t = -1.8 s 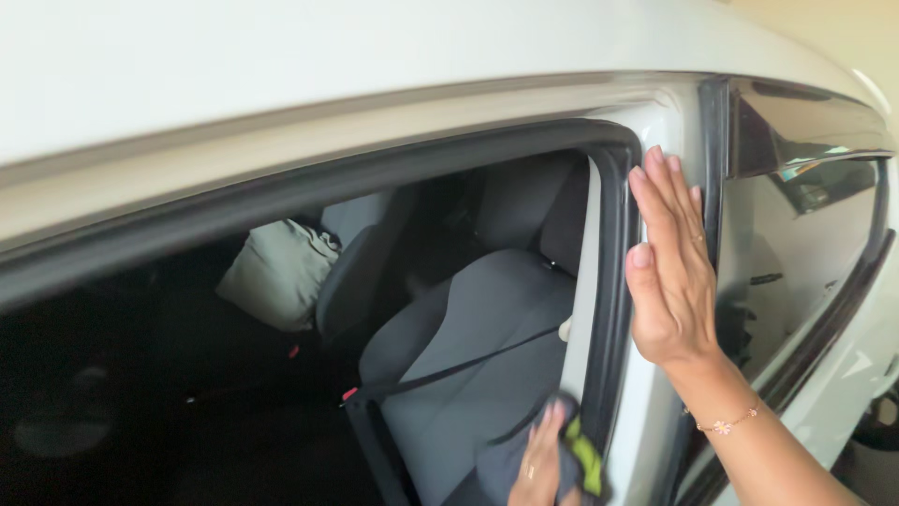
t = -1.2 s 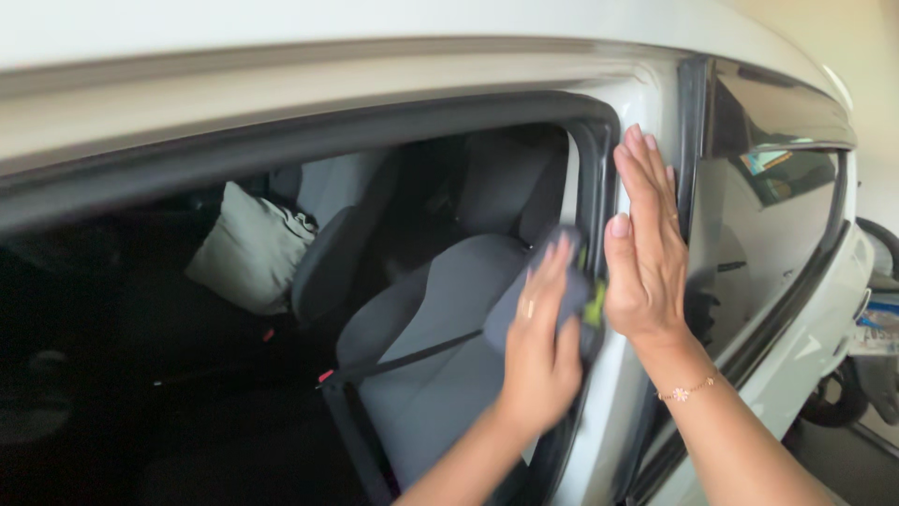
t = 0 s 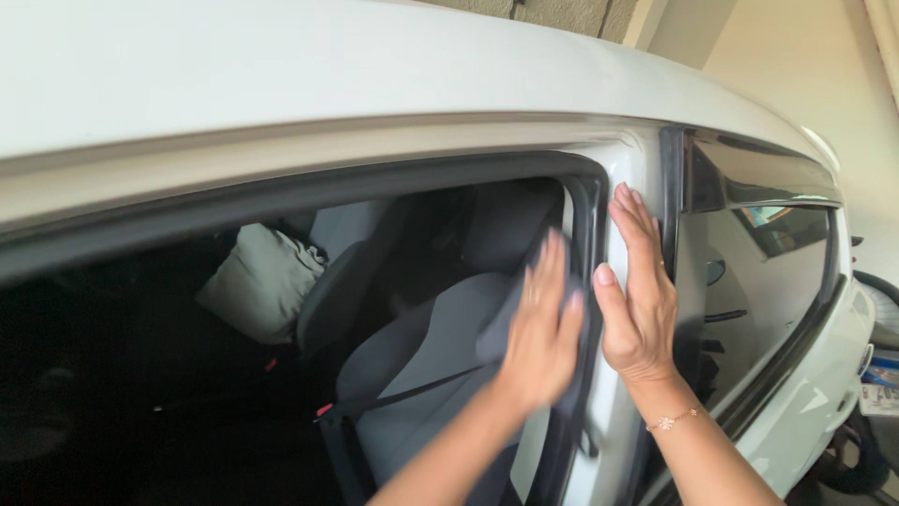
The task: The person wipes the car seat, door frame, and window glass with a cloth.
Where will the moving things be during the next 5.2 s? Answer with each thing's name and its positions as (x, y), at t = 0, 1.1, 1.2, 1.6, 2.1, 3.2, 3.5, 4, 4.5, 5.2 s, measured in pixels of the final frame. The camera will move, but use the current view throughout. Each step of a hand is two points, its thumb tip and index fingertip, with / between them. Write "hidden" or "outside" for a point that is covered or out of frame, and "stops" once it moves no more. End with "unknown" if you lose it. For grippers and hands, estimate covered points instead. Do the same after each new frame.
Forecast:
grey and lime-green cloth: (534, 312) (551, 276) (551, 279) (531, 388) (485, 469) (436, 295) (426, 289) (475, 220) (457, 237) (464, 296)
left hand: (576, 302)/(556, 244) (579, 255)/(543, 194) (571, 272)/(545, 207) (570, 416)/(553, 344) (471, 448)/(477, 430) (217, 283)/(239, 183) (212, 274)/(261, 209) (214, 273)/(262, 202) (241, 293)/(258, 221) (256, 300)/(262, 237)
right hand: (605, 265)/(617, 203) (579, 268)/(597, 199) (580, 274)/(597, 202) (584, 278)/(594, 210) (509, 434)/(541, 343) (424, 315)/(450, 256) (414, 292)/(445, 232) (474, 251)/(485, 179) (459, 303)/(452, 215) (457, 347)/(445, 263)

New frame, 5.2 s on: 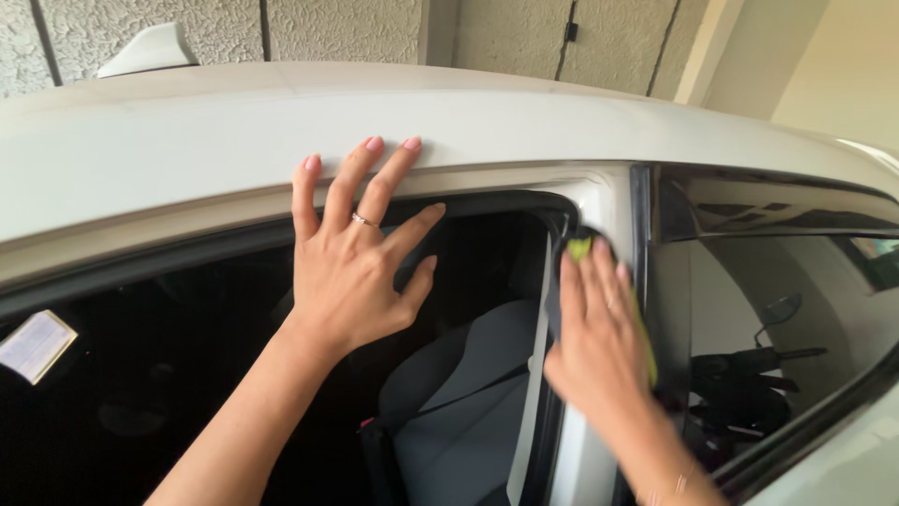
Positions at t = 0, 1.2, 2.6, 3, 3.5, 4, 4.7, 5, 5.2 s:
grey and lime-green cloth: (590, 288) (557, 346) (557, 271) (505, 225) (480, 236) (278, 265) (298, 271) (114, 342) (7, 371)
left hand: (429, 267)/(439, 218) (420, 308)/(436, 276) (428, 323)/(437, 296) (370, 334)/(404, 280) (167, 295)/(156, 179) (148, 327)/(164, 192) (116, 392)/(132, 286) outside outside
right hand: (578, 336)/(575, 257) (537, 394)/(559, 315) (549, 260)/(558, 215) (486, 184)/(519, 165) (477, 247)/(466, 207) (276, 287)/(237, 248) (261, 279)/(236, 241) (29, 346)/outside outside

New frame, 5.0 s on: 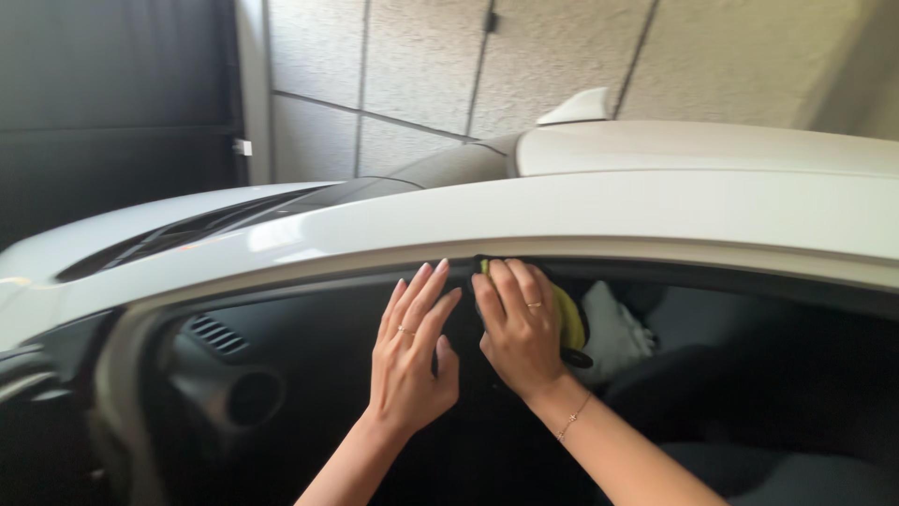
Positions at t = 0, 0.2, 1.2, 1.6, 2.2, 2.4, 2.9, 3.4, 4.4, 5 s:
grey and lime-green cloth: (545, 312) (485, 307) (818, 215) (493, 223) (232, 335) (194, 325) (352, 327) (454, 394) (406, 313) (328, 307)
left hand: (439, 343)/(457, 292) (378, 347)/(389, 294) (440, 350)/(435, 304) (379, 359)/(367, 313) (223, 350)/(195, 312) (207, 340)/(165, 317) (332, 340)/(316, 320) (407, 344)/(388, 340) (412, 302)/(406, 282) (353, 310)/(331, 293)
right hand: (497, 296)/(480, 274) (437, 307)/(416, 282) (789, 238)/(802, 208) (456, 251)/(445, 214) (240, 349)/(222, 322) (208, 315)/(215, 296) (341, 299)/(368, 271) (475, 381)/(453, 354) (538, 235)/(545, 230) (558, 207)/(580, 185)

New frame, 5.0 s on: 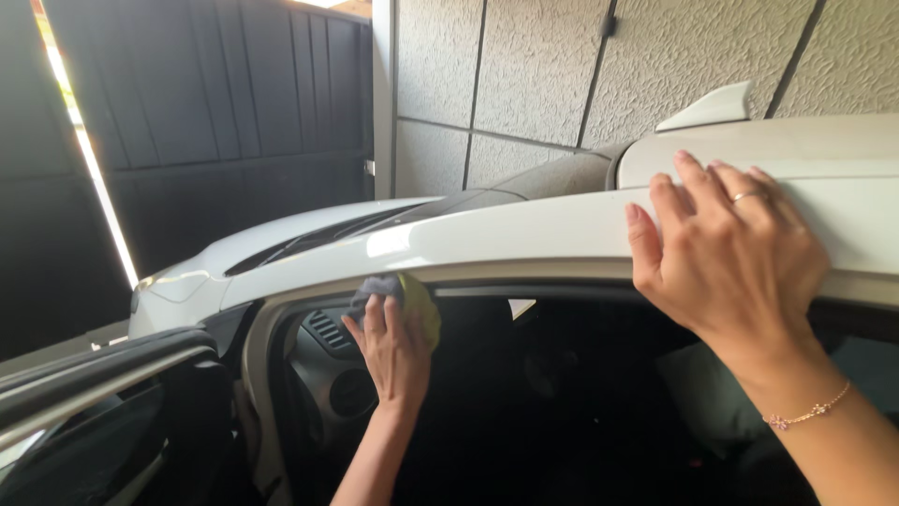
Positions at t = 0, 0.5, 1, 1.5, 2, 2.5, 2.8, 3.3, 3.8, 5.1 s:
grey and lime-green cloth: (398, 306) (421, 306) (449, 304) (451, 304) (448, 423) (521, 323) (525, 300) (487, 313) (466, 301) (603, 289)
left hand: (420, 311)/(401, 293) (449, 304)/(425, 280) (497, 315)/(469, 277) (493, 314)/(471, 278) (444, 367)/(476, 354) (508, 251)/(495, 234) (589, 296)/(581, 253) (498, 306)/(515, 278) (512, 301)/(535, 273) (608, 304)/(625, 274)
right hand: (638, 208)/(665, 186) (641, 205)/(666, 191) (640, 204)/(665, 190) (648, 198)/(673, 190) (645, 199)/(670, 195) (648, 202)/(673, 198) (639, 194)/(669, 192) (627, 222)/(635, 184) (612, 275)/(605, 224) (641, 263)/(625, 215)

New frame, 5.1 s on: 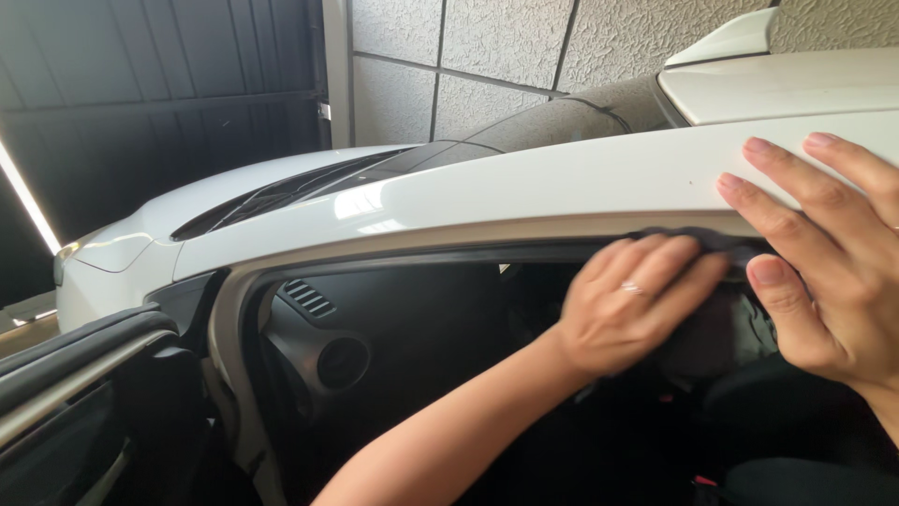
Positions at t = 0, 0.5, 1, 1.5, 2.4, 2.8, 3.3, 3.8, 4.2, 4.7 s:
grey and lime-green cloth: (681, 274) (560, 298) (419, 304) (341, 305) (286, 319) (253, 295) (311, 294) (293, 293) (280, 323) (380, 303)
left hand: (685, 292)/(717, 257) (551, 274)/(567, 250) (400, 277)/(408, 259) (328, 287)/(333, 271) (263, 304)/(263, 286) (257, 288)/(244, 275) (351, 289)/(341, 248) (313, 297)/(304, 272) (277, 289)/(273, 281) (387, 320)/(388, 269)
right hand: (758, 248)/(729, 180) (667, 255)/(654, 198) (489, 240)/(466, 212) (474, 232)/(456, 209) (466, 221)/(451, 199) (462, 229)/(446, 205) (463, 231)/(448, 209) (463, 225)/(449, 205) (463, 231)/(450, 211) (481, 238)/(464, 214)

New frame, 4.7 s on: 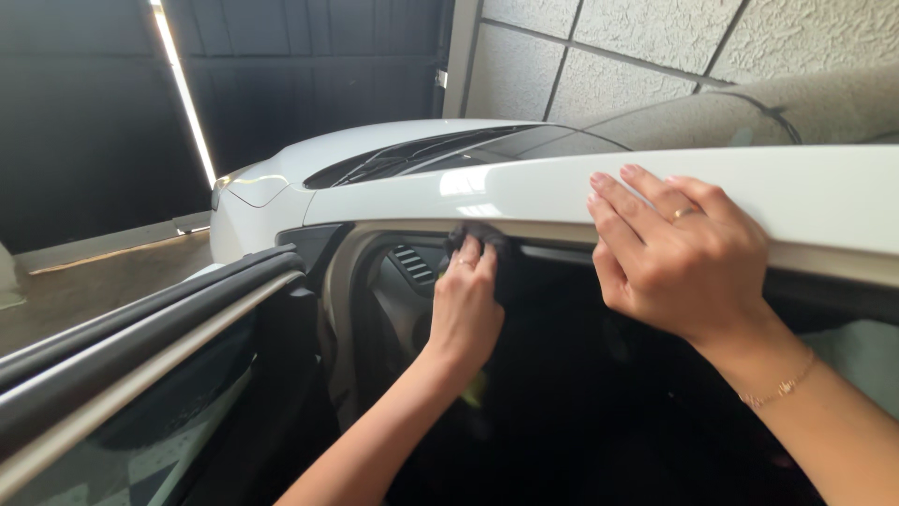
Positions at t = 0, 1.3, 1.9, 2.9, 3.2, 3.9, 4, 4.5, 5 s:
grey and lime-green cloth: (475, 274) (396, 296) (475, 431) outside outside outside outside outside outside
left hand: (479, 292)/(487, 243) (387, 277)/(380, 265) (470, 404)/(472, 373) outside outside outside outside outside outside
right hand: (613, 224)/(597, 196) (612, 217)/(601, 196) (461, 450)/(465, 362) outside outside outside outside outside outside

